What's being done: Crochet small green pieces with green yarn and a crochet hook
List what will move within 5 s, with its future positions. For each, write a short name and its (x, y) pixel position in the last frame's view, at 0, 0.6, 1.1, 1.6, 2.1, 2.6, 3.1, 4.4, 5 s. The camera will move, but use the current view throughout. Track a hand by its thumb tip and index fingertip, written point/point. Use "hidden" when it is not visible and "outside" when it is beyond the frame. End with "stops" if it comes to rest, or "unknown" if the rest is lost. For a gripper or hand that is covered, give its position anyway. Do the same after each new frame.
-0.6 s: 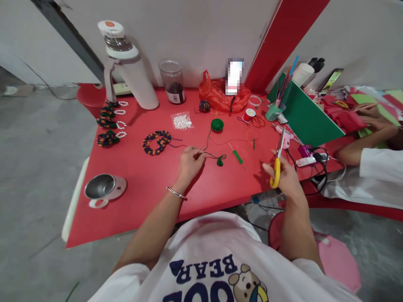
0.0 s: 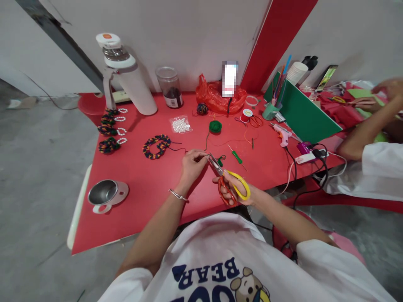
scissors with yellow and red handles: (227, 180) (227, 178) (229, 174) (229, 175) (227, 173) (256, 152) stops
small green crochet piece: (220, 162) (220, 162) (220, 162) (220, 162) (220, 162) (220, 162) (220, 163) (204, 148) (205, 150)
left hand: (208, 156)/(208, 156) (210, 158)/(201, 143) (218, 159)/(218, 161) (216, 161)/(217, 162) (217, 163)/(219, 165) (198, 154)/(201, 148) (196, 152)/(198, 152) (206, 150)/(203, 149) (208, 152)/(204, 151)
right hand: (222, 169)/(215, 182) (222, 169)/(215, 180) (226, 164)/(216, 176) (228, 162)/(215, 177) (229, 157)/(214, 175) (255, 155)/(259, 147) (219, 158)/(219, 155) (208, 147)/(209, 149) (209, 145)/(208, 147)

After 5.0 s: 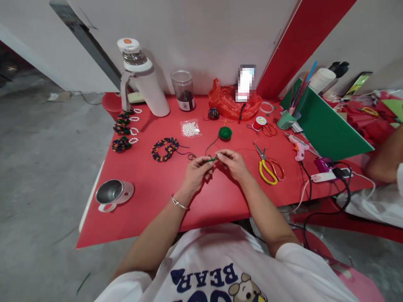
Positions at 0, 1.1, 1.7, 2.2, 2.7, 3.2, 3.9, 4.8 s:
right hand: (217, 154)/(216, 155) (216, 156)/(215, 157) (216, 156)/(215, 157) (216, 156)/(215, 158) (218, 154)/(217, 158) (218, 154)/(218, 158) (213, 164)/(209, 155) (218, 156)/(213, 153)

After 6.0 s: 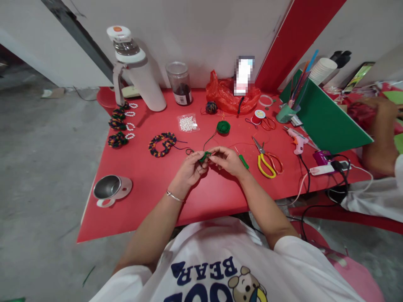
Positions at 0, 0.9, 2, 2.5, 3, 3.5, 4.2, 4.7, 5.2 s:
small green crochet piece: (204, 157) (208, 158) (201, 154) (196, 152) (201, 152) (202, 154) (202, 154) (211, 153) (207, 151)
left hand: (206, 154)/(205, 157) (207, 152)/(206, 157) (199, 147)/(198, 153) (193, 144)/(192, 151) (199, 146)/(199, 151) (201, 147)/(201, 153) (198, 148)/(199, 153) (211, 158)/(213, 160) (209, 153)/(204, 150)
right hand: (209, 158)/(209, 153) (208, 157)/(211, 157) (211, 155)/(212, 159) (216, 150)/(216, 153) (219, 146)/(221, 149) (225, 147)/(225, 149) (222, 150)/(227, 155) (212, 154)/(212, 158) (210, 157)/(210, 159)

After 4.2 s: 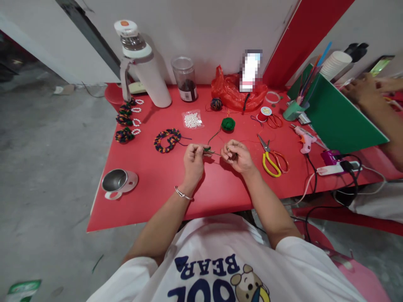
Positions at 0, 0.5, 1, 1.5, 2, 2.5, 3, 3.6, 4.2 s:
small green crochet piece: (207, 151) (215, 149) (212, 148) (211, 154) stops
left hand: (203, 144)/(203, 150) (215, 155)/(217, 157) (213, 150)/(208, 147) (210, 150)/(208, 157) (199, 140)/(207, 150) (210, 150)/(207, 152) (209, 150)/(206, 153) (209, 149)/(206, 153) (212, 148)/(207, 154)
right hand: (227, 147)/(232, 152) (217, 151)/(217, 155) (214, 153)/(214, 156) (208, 159)/(211, 165) (208, 157)/(211, 164) (209, 156)/(210, 162) (208, 157)/(210, 162) (209, 157)/(210, 162) (211, 156)/(213, 161)

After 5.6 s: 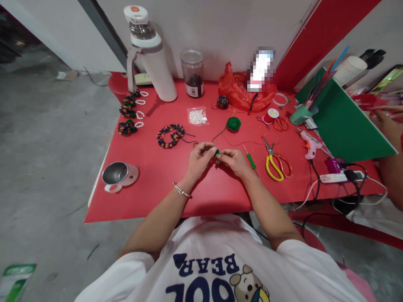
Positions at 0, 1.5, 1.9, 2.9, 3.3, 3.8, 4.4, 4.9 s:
small green crochet piece: (217, 153) (212, 149) (209, 151) (210, 150) (210, 151) (211, 151) (216, 146) (208, 144)
left hand: (218, 148)/(214, 149) (213, 146)/(207, 145) (215, 153)/(209, 144) (216, 152)/(208, 143) (216, 153)/(209, 144) (218, 152)/(211, 148) (214, 144)/(209, 152) (211, 147)/(205, 144)
right hand: (215, 155)/(218, 161) (214, 154)/(213, 147) (217, 152)/(213, 153) (216, 157)/(213, 162) (218, 151)/(216, 152) (217, 152)/(217, 146) (219, 150)/(216, 152) (239, 149)/(235, 146)

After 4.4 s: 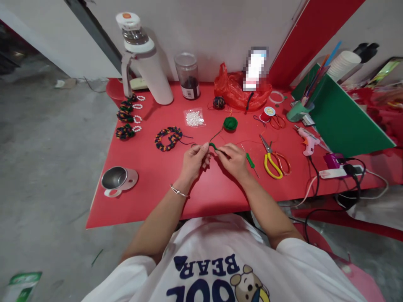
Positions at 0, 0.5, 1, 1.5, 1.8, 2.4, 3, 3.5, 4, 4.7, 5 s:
green-handled crochet hook: (250, 160) (250, 160) (250, 160) (250, 160) (251, 157) (231, 130) (231, 137) (225, 139) (226, 149) (229, 139) (230, 140)
small green crochet piece: (213, 147) (204, 144) (201, 145) (204, 145) (207, 144) (208, 145) (209, 149) (203, 146) (201, 143) (206, 145) (204, 146)
left hand: (211, 144)/(206, 152) (207, 147)/(202, 144) (203, 148)/(198, 145) (204, 147)/(200, 147) (208, 148)/(204, 145) (208, 148)/(207, 147) (211, 149)/(206, 155) (205, 147)/(199, 152) (201, 144)/(202, 146) (207, 148)/(207, 148) (206, 148)/(203, 149)
right hand: (215, 150)/(213, 152) (235, 149)/(232, 146) (267, 158)/(267, 154) (267, 160)/(269, 155) (253, 162)/(251, 158) (228, 126)/(231, 128) (231, 131)/(229, 133) (224, 139)/(217, 136) (222, 145)/(215, 140) (228, 137)/(227, 137) (228, 138)/(225, 138)

